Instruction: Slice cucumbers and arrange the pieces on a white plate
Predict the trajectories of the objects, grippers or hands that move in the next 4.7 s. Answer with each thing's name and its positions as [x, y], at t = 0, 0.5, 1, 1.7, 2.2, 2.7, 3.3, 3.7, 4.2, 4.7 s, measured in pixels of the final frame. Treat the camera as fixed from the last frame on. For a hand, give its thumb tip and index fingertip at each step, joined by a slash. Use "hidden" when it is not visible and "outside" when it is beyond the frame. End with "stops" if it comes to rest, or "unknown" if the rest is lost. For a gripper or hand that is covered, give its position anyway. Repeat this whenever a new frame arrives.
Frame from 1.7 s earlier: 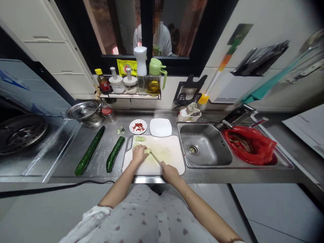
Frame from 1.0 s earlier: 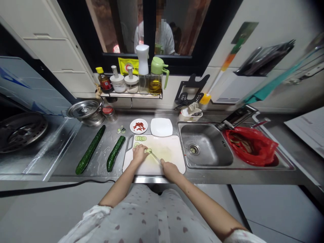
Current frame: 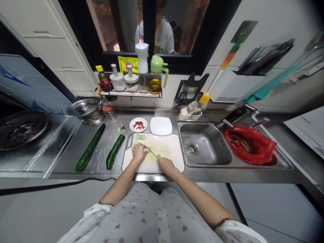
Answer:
kitchen knife with black handle: [156, 156] [156, 155] [155, 154] [160, 155] [168, 150] stops
round cucumber slice: [148, 149] [148, 149] [148, 149] [148, 149] [149, 149] [139, 150] [136, 149] hidden hidden hidden
round cucumber slice: [144, 137] [144, 137] [144, 137] [144, 137] [144, 137] [144, 137] [144, 137] [144, 137] [144, 137] [148, 143]
left hand: [147, 151]/[146, 148] [149, 151]/[147, 148] [148, 149]/[147, 148] [148, 150]/[147, 146] [148, 149]/[147, 148] [137, 151]/[137, 149] [133, 149]/[134, 148] [141, 142]/[141, 138] [142, 138]/[143, 136] [145, 144]/[145, 142]
right hand: [163, 162]/[158, 159] [164, 161]/[159, 158] [163, 159]/[159, 157] [168, 160]/[165, 158] [173, 156]/[172, 155] stops

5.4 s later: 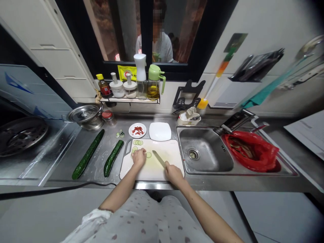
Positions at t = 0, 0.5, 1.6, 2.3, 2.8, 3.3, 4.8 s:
kitchen knife with black handle: [161, 161] [158, 164] [156, 162] [155, 161] [157, 163] stops
right hand: [168, 169]/[166, 167] [165, 172]/[163, 170] [163, 169]/[159, 166] [162, 168]/[159, 165] [166, 173]/[162, 169] [168, 175]/[163, 171] [167, 172]/[163, 168]

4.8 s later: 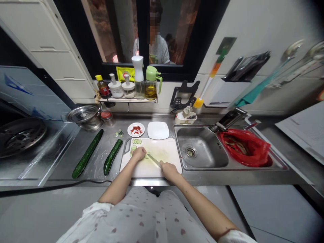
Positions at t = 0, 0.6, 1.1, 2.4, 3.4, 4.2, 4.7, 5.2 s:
kitchen knife with black handle: [156, 162] [160, 161] [166, 158] [166, 158] [166, 159] [158, 160] [156, 160] [156, 159]
round cucumber slice: [147, 155] [146, 156] [136, 157] hidden hidden hidden hidden hidden
round cucumber slice: [139, 141] [139, 141] [139, 141] [139, 140] [146, 153] stops
left hand: [144, 154]/[145, 153] [142, 154]/[144, 152] [133, 157]/[135, 157] [138, 142]/[136, 140] [144, 149]/[145, 149] stops
right hand: [165, 168]/[162, 165] [167, 166]/[164, 165] [171, 165]/[170, 164] [170, 166]/[169, 164] [170, 166]/[169, 164] [165, 168]/[163, 166] [164, 167]/[162, 165] [165, 165]/[161, 163]

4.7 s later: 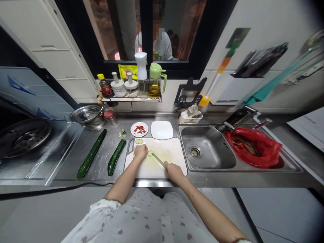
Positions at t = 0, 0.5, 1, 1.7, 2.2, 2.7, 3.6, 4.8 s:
kitchen knife with black handle: [160, 161] [160, 160] [159, 159] [158, 158] [158, 158] [157, 157] [169, 160] [173, 156]
round cucumber slice: [150, 153] [150, 154] [150, 153] [150, 154] [150, 153] [150, 153] [151, 154] [136, 160]
left hand: [147, 151]/[147, 150] [147, 151]/[147, 150] [147, 151]/[147, 150] [147, 151]/[147, 150] [146, 151]/[147, 150] [146, 151]/[147, 150] [148, 151]/[147, 150] [134, 160]/[133, 158]
right hand: [169, 168]/[166, 166] [170, 167]/[166, 164] [167, 164]/[163, 162] [166, 163]/[163, 162] [166, 161]/[162, 160] [166, 160]/[163, 159] [173, 166]/[172, 165] [174, 166]/[177, 156]

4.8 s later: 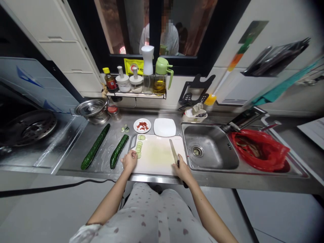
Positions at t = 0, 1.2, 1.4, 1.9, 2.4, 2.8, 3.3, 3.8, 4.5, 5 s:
kitchen knife with black handle: [175, 154] [176, 154] [176, 154] [176, 154] [176, 155] [166, 161] [165, 163] [164, 163] stops
round cucumber slice: [142, 137] [143, 138] [143, 137] [150, 148] [153, 150] stops
left hand: [136, 155]/[135, 154] [142, 140]/[141, 137] [141, 139]/[141, 136] [149, 144]/[152, 145] [152, 147]/[154, 145] [152, 153]/[151, 149] [152, 152]/[151, 149] stops
right hand: [175, 163]/[179, 154] [178, 163]/[180, 165] [178, 163]/[180, 166] [179, 163]/[180, 165] [179, 163]/[180, 166] [172, 170]/[173, 171] [171, 172]/[172, 173] [170, 173]/[171, 173] [169, 170]/[170, 169] [169, 169]/[169, 168]

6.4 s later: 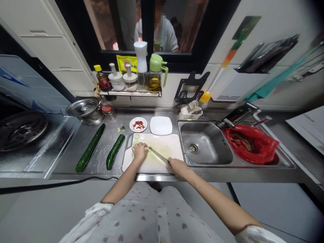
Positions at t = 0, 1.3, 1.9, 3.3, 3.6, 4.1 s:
round cucumber slice: [149, 149] [136, 144] hidden hidden hidden hidden
round cucumber slice: [137, 136] [137, 136] [145, 142] [148, 148] stops
left hand: [147, 149]/[147, 147] [135, 144]/[133, 141] [142, 141]/[142, 140] [145, 147]/[147, 144] stops

